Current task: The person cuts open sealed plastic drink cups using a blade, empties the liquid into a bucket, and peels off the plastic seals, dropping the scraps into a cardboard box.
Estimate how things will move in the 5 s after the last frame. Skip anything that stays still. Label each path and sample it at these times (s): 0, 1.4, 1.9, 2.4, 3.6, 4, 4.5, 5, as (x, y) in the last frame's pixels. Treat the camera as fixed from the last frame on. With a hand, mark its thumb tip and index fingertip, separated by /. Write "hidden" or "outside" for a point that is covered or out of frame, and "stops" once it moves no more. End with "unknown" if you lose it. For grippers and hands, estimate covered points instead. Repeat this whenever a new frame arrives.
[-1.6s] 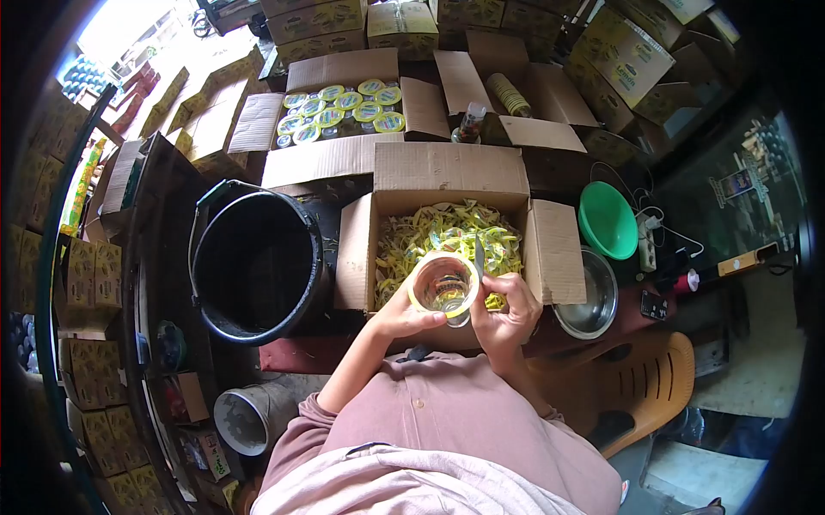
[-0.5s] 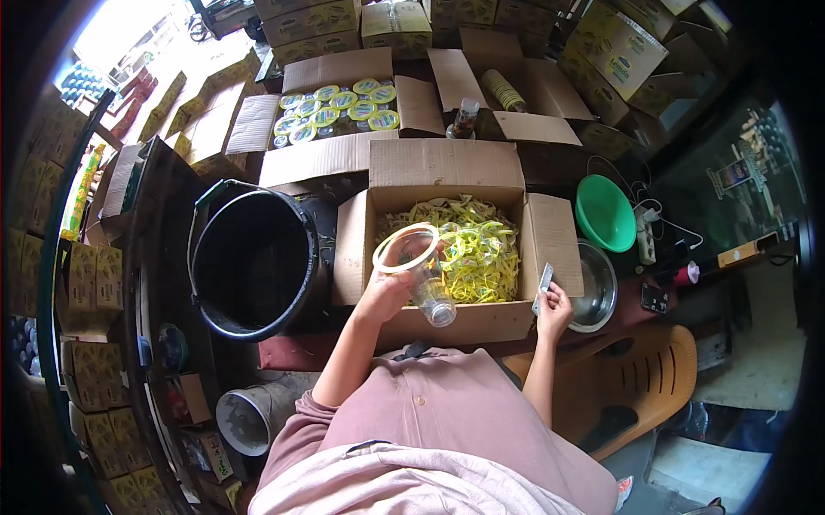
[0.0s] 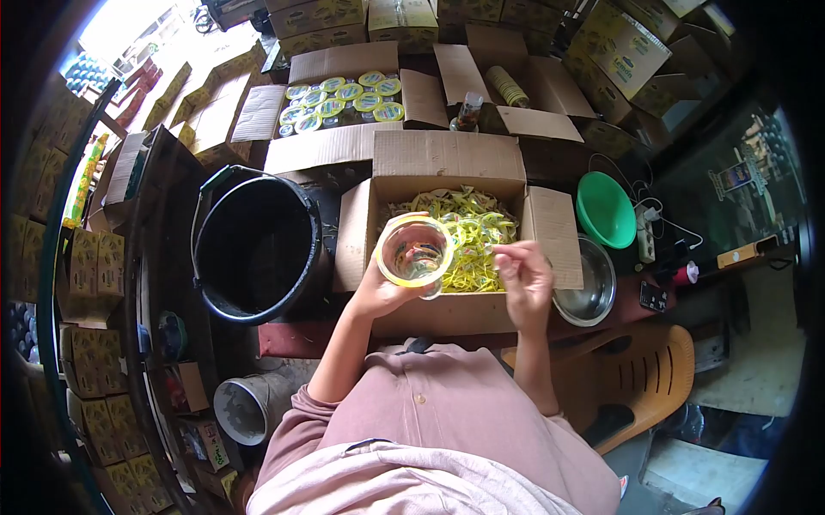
clear plastic drink cup: (416, 255) (248, 257) (249, 254) (270, 250) (474, 69) (476, 74) (471, 107) (477, 114)
yellow plastic seal ring: (414, 250) (430, 234) hidden hidden hidden hidden hidden hidden
left hand: (438, 285)/(424, 219) (226, 261)/(238, 240) (229, 259)/(247, 243) (176, 289)/(232, 260) (222, 276)/(219, 273) stops
right hand: (495, 258)/(496, 252) (426, 247)/(430, 246) (301, 253)/(323, 232) (274, 262)/(262, 225) (475, 69)/(481, 57) (470, 62)/(477, 58) (466, 102)/(476, 97) (388, 115)/(403, 92)

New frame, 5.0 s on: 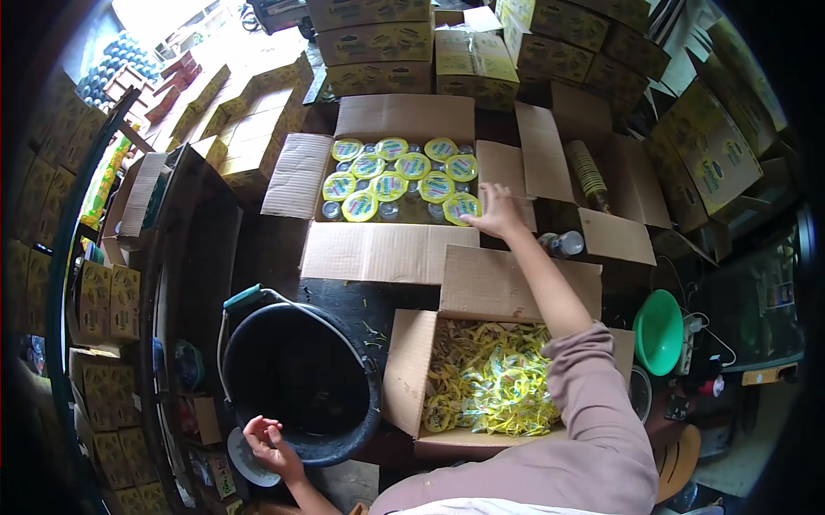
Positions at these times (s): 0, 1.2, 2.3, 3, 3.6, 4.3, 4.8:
clear plastic drink cup: (462, 210) (307, 371) (262, 374) (256, 378) (266, 369) (284, 355) (318, 336)
flat metal blade: (587, 430) (587, 430) (587, 430) (587, 430) (587, 430) (590, 440) (393, 428)
yellow printed plastic seal: (462, 209) (300, 367) (253, 370) (246, 373) (259, 364) (269, 349) (318, 334)
left hand: (269, 424)/(261, 417) (298, 432)/(256, 419) (292, 424)/(256, 416) (293, 424)/(258, 418) (296, 427)/(260, 420) (276, 422)/(250, 406) (292, 424)/(248, 405)
right hand: (464, 219)/(483, 185) (338, 451)/(335, 415) (629, 421)/(634, 416) (621, 425)/(628, 412) (618, 427)/(633, 415) (586, 440)/(597, 433) (405, 429)/(417, 401)

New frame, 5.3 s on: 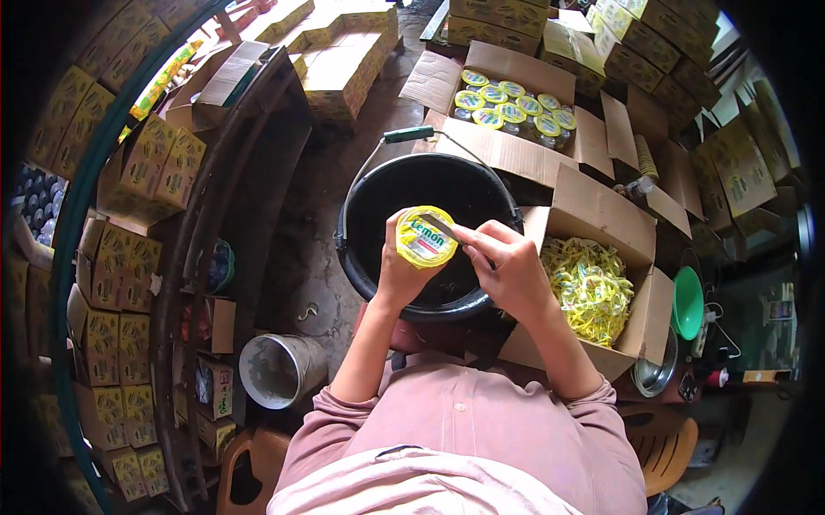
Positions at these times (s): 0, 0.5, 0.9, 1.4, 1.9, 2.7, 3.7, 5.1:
clear plastic drink cup: (425, 239) (427, 240) (429, 241) (427, 242) (427, 244) (436, 264) (441, 264) (438, 256)
flat metal blade: (443, 228) (432, 235) (435, 234) (447, 247) (485, 259) (453, 259) (474, 252) (468, 236)
yellow printed plastic seal: (425, 237) (427, 238) (429, 239) (427, 239) (427, 241) (436, 262) (441, 263) (438, 253)
left hand: (452, 251)/(417, 211) (454, 254)/(417, 212) (454, 257)/(418, 214) (452, 256)/(417, 212) (452, 263)/(423, 213) (447, 296)/(447, 237) (453, 294)/(451, 239) (453, 286)/(441, 225)
right hand: (473, 253)/(456, 229) (463, 263)/(446, 239) (466, 266)/(447, 242) (493, 276)/(469, 255) (529, 278)/(504, 262) (481, 268)/(455, 264) (515, 248)/(491, 252) (507, 236)/(484, 235)

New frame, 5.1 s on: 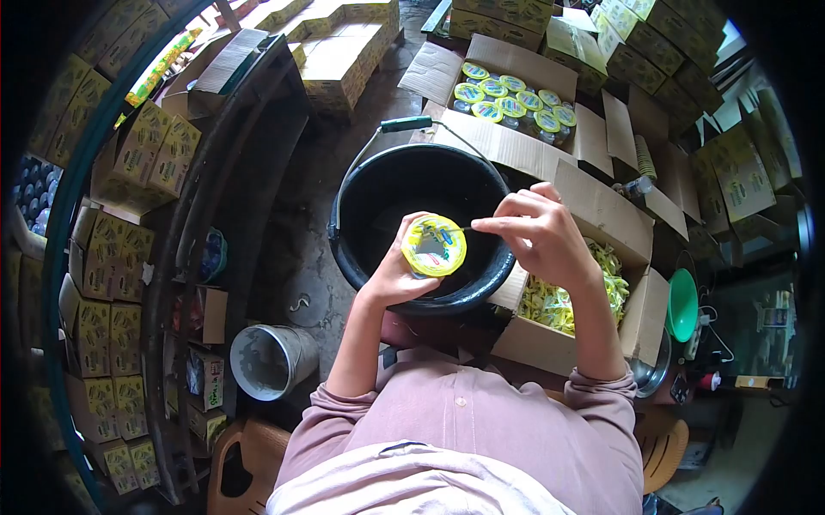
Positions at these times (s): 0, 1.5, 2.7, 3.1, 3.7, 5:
clear plastic drink cup: (433, 248) (394, 213) (394, 198) (400, 269) (398, 255) (400, 268)
flat metal blade: (464, 229) (515, 242) (569, 281) (600, 314) (592, 319) (553, 291)
yellow printed plastic seal: (433, 246) (431, 218) (434, 204) (421, 275) (417, 252) (414, 270)
left hand: (447, 280)/(437, 217) (411, 235)/(426, 194) (411, 221)/(419, 177) (418, 282)/(405, 250) (416, 270)/(399, 239) (417, 282)/(395, 253)
right hand: (505, 230)/(482, 229) (528, 265)/(529, 245) (577, 302)/(581, 285) (605, 332)/(611, 318) (598, 338)/(605, 323) (558, 317)/(566, 296)

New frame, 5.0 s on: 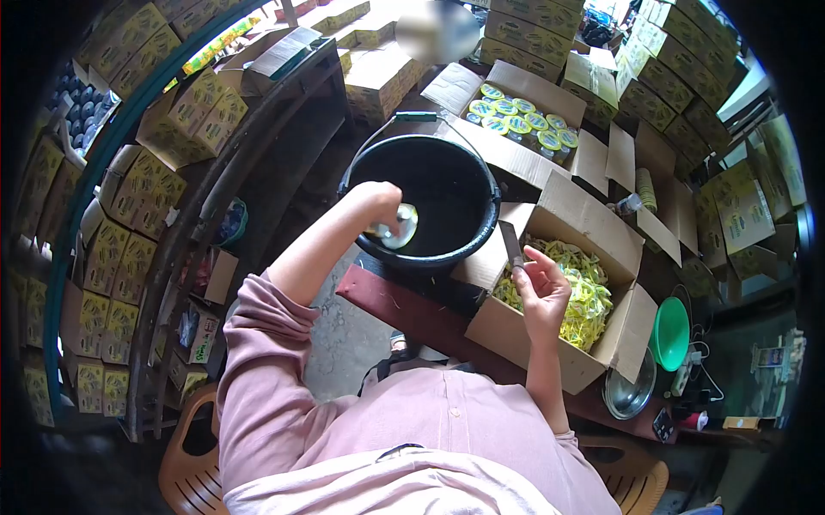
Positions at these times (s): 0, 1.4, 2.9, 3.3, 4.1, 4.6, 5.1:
clear plastic drink cup: (389, 223) (420, 186) (432, 194) (436, 198) (427, 207) (434, 201) (434, 221)
flat metal blade: (512, 246) (449, 180) (453, 181) (453, 185) (461, 173) (464, 178) (457, 181)
yellow printed plastic seal: (401, 227) (426, 183) (439, 187) (443, 192) (442, 193) (439, 195) (444, 215)
left hand: (401, 235)/(388, 212) (430, 210)/(417, 159) (443, 214)/(437, 173) (442, 221)/(445, 182) (424, 230)/(447, 196) (445, 224)/(447, 188) (427, 249)/(448, 238)
right hand: (517, 271)/(524, 252) (473, 191)/(461, 180) (471, 197)/(458, 158) (468, 193)/(460, 155) (465, 190)/(456, 155) (468, 194)/(456, 155) (457, 198)/(449, 163)

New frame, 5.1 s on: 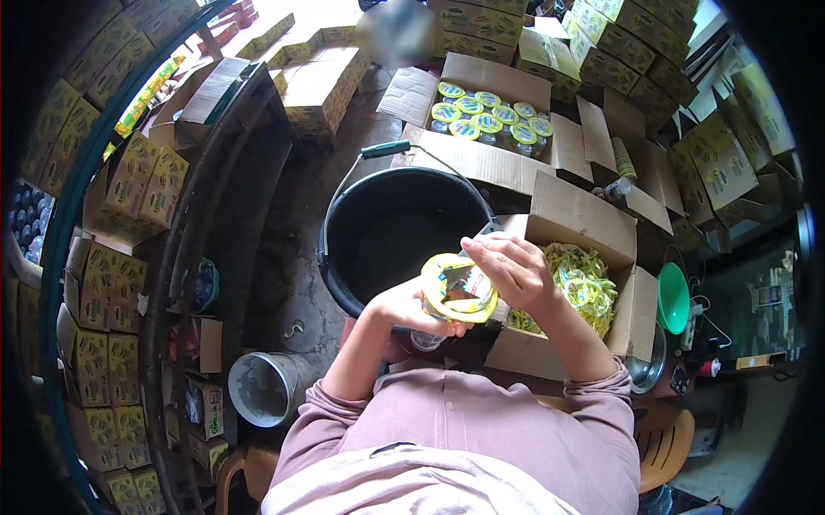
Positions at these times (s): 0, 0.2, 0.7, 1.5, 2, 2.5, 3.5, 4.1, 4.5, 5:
clear plastic drink cup: (450, 297) (446, 296) (453, 263) (457, 306) (459, 320) (457, 323) (563, 322) (596, 342) (596, 341) (613, 297)
flat metal blade: (474, 255) (482, 235) (482, 243) (474, 274) (469, 284) (471, 278) (580, 309) (620, 318) (640, 272) (676, 315)
yellow printed plastic seal: (459, 287) (457, 280) (457, 253) (473, 290) (476, 302) (472, 301) (570, 321) (610, 333) (629, 271) hidden
left hand: (452, 334)/(469, 312) (441, 328)/(472, 302) (462, 291)/(459, 238) (454, 339)/(487, 322) (427, 330)/(482, 341) (421, 315)/(470, 345) (569, 351)/(573, 301) (600, 373)/(610, 320) (592, 371)/(615, 321) (604, 315)/(615, 272)
right hand: (474, 269)/(464, 239) (472, 264)/(466, 233) (489, 250)/(476, 218) (485, 278)/(480, 258) (478, 287)/(476, 268) (475, 288)/(473, 265) (582, 315)/(595, 292) (634, 317)/(635, 319) (655, 285)/(651, 266) (681, 325)/(689, 309)

